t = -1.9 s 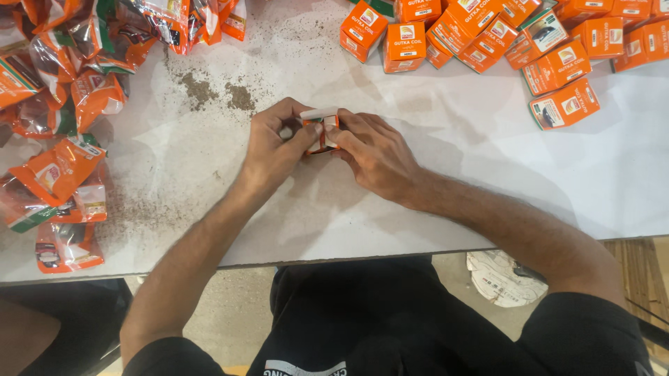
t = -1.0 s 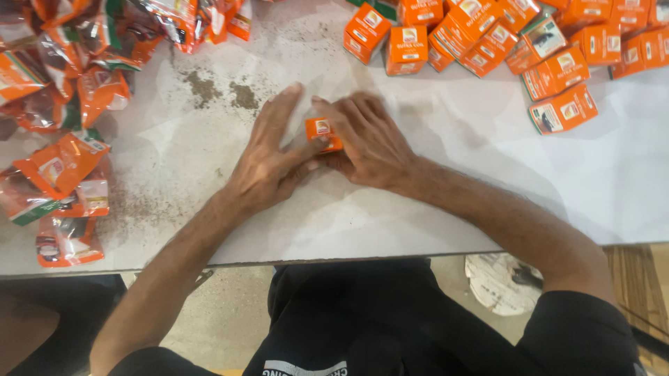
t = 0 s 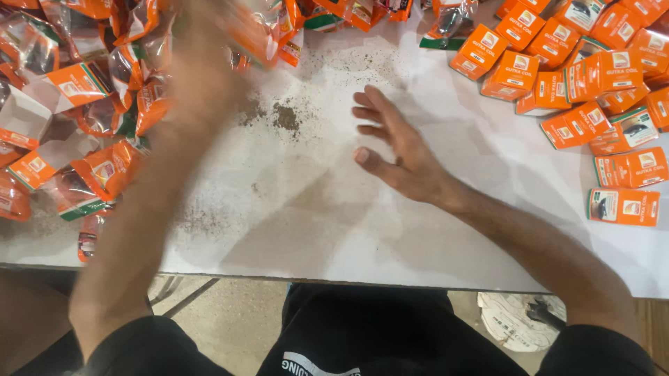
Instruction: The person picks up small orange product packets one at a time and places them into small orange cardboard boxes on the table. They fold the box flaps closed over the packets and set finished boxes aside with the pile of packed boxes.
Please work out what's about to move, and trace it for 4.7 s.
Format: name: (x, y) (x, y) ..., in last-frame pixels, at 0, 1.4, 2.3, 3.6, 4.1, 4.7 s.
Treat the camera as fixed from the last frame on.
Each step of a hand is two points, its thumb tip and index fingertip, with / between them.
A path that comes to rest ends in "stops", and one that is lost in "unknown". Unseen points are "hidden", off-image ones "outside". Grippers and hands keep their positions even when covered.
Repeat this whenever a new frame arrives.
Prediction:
small orange cardboard box: (249, 31) (360, 162) (358, 160) (444, 57) stops
orange plastic product packet: hidden (214, 106) (214, 106) (214, 106) (214, 106) (238, 104)
left hand: (254, 54)/(244, 17) (354, 157)/(354, 144) (355, 161)/(356, 153) unknown
right hand: (354, 158)/(366, 95) (369, 190)/(374, 148) (367, 181)/(371, 168) (388, 138)/(417, 92) (359, 149)/(370, 108) (365, 188)/(365, 151)

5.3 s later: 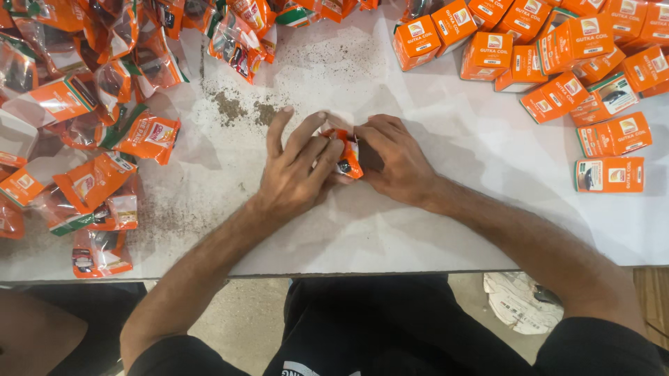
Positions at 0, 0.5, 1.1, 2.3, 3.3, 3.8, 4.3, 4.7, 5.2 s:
small orange cardboard box: (343, 146) (340, 141) (341, 150) (344, 136) (407, 68) stops
orange plastic product packet: (144, 135) (144, 135) (144, 135) (144, 135) (158, 127) (279, 154) (340, 161) (345, 144) (339, 146)
left hand: (356, 170)/(344, 142) (331, 141)/(326, 131) (330, 142)/(330, 138) (317, 160)/(313, 148) (189, 150)/(167, 113) (280, 154)/(269, 142) (342, 172)/(340, 142) (326, 138)/(308, 115) (340, 154)/(339, 133)
right hand: (359, 170)/(356, 131) (348, 172)/(360, 120) (350, 168)/(350, 150) (355, 144)/(349, 103) (340, 177)/(341, 133) (345, 175)/(351, 131) (351, 172)/(354, 133) (346, 174)/(351, 133) (347, 176)/(352, 129)

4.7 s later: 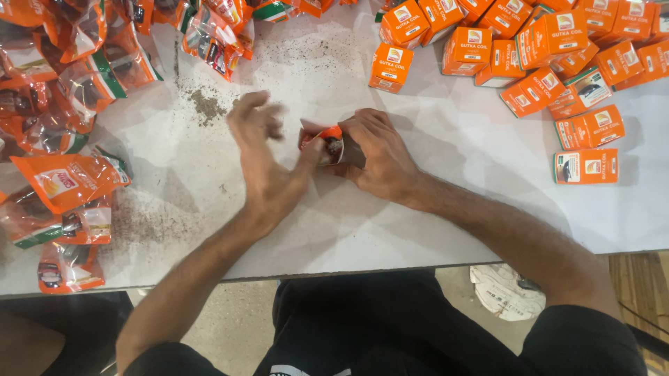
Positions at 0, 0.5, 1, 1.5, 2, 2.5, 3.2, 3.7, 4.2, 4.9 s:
small orange cardboard box: (325, 145) (322, 144) (318, 144) (318, 151) (321, 155) (338, 111) (352, 70) stops
small orange cardboard box: outside outside outside outside outside outside outside (335, 140) (324, 147) (322, 144)
orange plastic product packet: (69, 180) (69, 180) (69, 180) (69, 180) (69, 180) (69, 180) (69, 180) (69, 180) (300, 173) (324, 147)
left hand: (309, 136)/(289, 112) (324, 152)/(322, 130) (307, 146)/(292, 134) (313, 151)/(312, 144) (326, 170)/(320, 155) (244, 168)/(213, 132) (10, 145)/outside (264, 165)/(287, 129) (296, 177)/(298, 160) (323, 145)/(320, 133)
right hand: (330, 173)/(334, 131) (331, 174)/(335, 127) (331, 171)/(326, 131) (322, 176)/(332, 145) (334, 171)/(346, 148) (354, 124)/(347, 96) (323, 150)/(319, 110) (334, 167)/(337, 111) (335, 170)/(331, 127) (335, 171)/(329, 121)

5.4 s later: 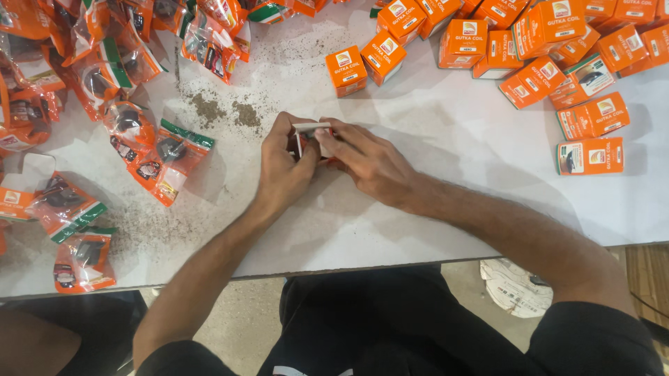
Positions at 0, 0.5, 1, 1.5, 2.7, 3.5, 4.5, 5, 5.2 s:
small orange cardboard box: (313, 143) (316, 145) (321, 151) (322, 152) (345, 12) stops
orange plastic product packet: (174, 160) (174, 160) (174, 160) (174, 160) (174, 160) (285, 184) (301, 148) hidden hidden
left hand: (316, 138)/(312, 128) (308, 141)/(311, 130) (315, 160)/(310, 150) (318, 174)/(320, 161) unknown
right hand: (336, 164)/(323, 130) (333, 167)/(328, 149) (332, 172)/(323, 126) (340, 166)/(322, 120) (317, 151)/(310, 101) (321, 176)/(308, 137) (324, 173)/(309, 142) (319, 177)/(321, 160) (323, 174)/(326, 150)

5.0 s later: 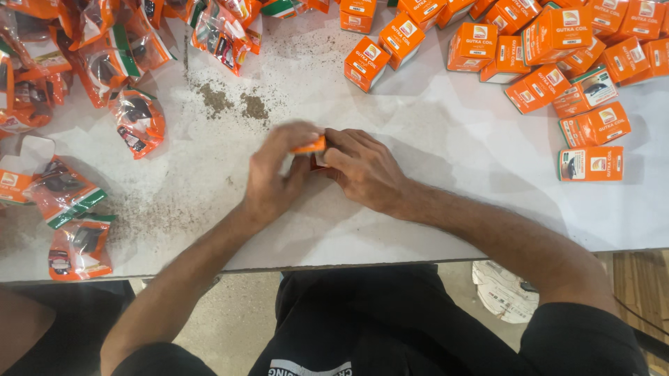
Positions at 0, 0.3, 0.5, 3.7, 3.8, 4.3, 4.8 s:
small orange cardboard box: (313, 149) (317, 154) (317, 153) (382, 8) stops
small orange cardboard box: hidden hidden hidden (98, 96) (98, 96) (186, 173) (343, 123)
left hand: (301, 155)/(306, 135) (312, 170)/(313, 151) (316, 174)/(313, 161) unknown
right hand: (323, 174)/(327, 157) (327, 171)/(332, 148) (328, 173)/(333, 145) (352, 110)/(342, 70) (350, 109)/(338, 69) (329, 141)/(325, 100) (338, 152)/(339, 97)

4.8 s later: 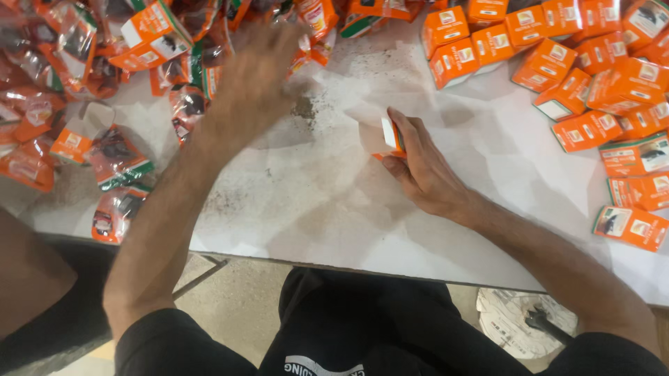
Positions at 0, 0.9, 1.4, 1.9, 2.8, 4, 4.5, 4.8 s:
small orange cardboard box: (387, 139) (377, 166) (369, 157) (368, 161) (422, 113) (450, 129) stops
small orange cardboard box: (229, 132) (229, 132) (229, 132) (229, 132) (247, 143) (369, 157) (363, 157) (360, 153)
orange plastic product packet: (293, 44) (375, 167) (367, 161) hidden hidden hidden hidden hidden
orange plastic product packet: hidden (309, 27) (309, 27) (309, 27) hidden (346, 158) (360, 156) (358, 152)
left hand: (319, 101)/(314, 49) (379, 180)/(380, 162) (362, 145)/(362, 138) (364, 158)/(366, 143) (312, 160)/(285, 132) (343, 159)/(334, 146) (348, 154)/(347, 137) (352, 148)/(357, 139)
right hand: (376, 165)/(385, 112) (383, 185)/(387, 150) (377, 184)/(386, 146) (379, 182)/(383, 165) (406, 138)/(439, 107) (368, 185)/(378, 140) (372, 188)/(373, 141) (368, 182)/(376, 143)

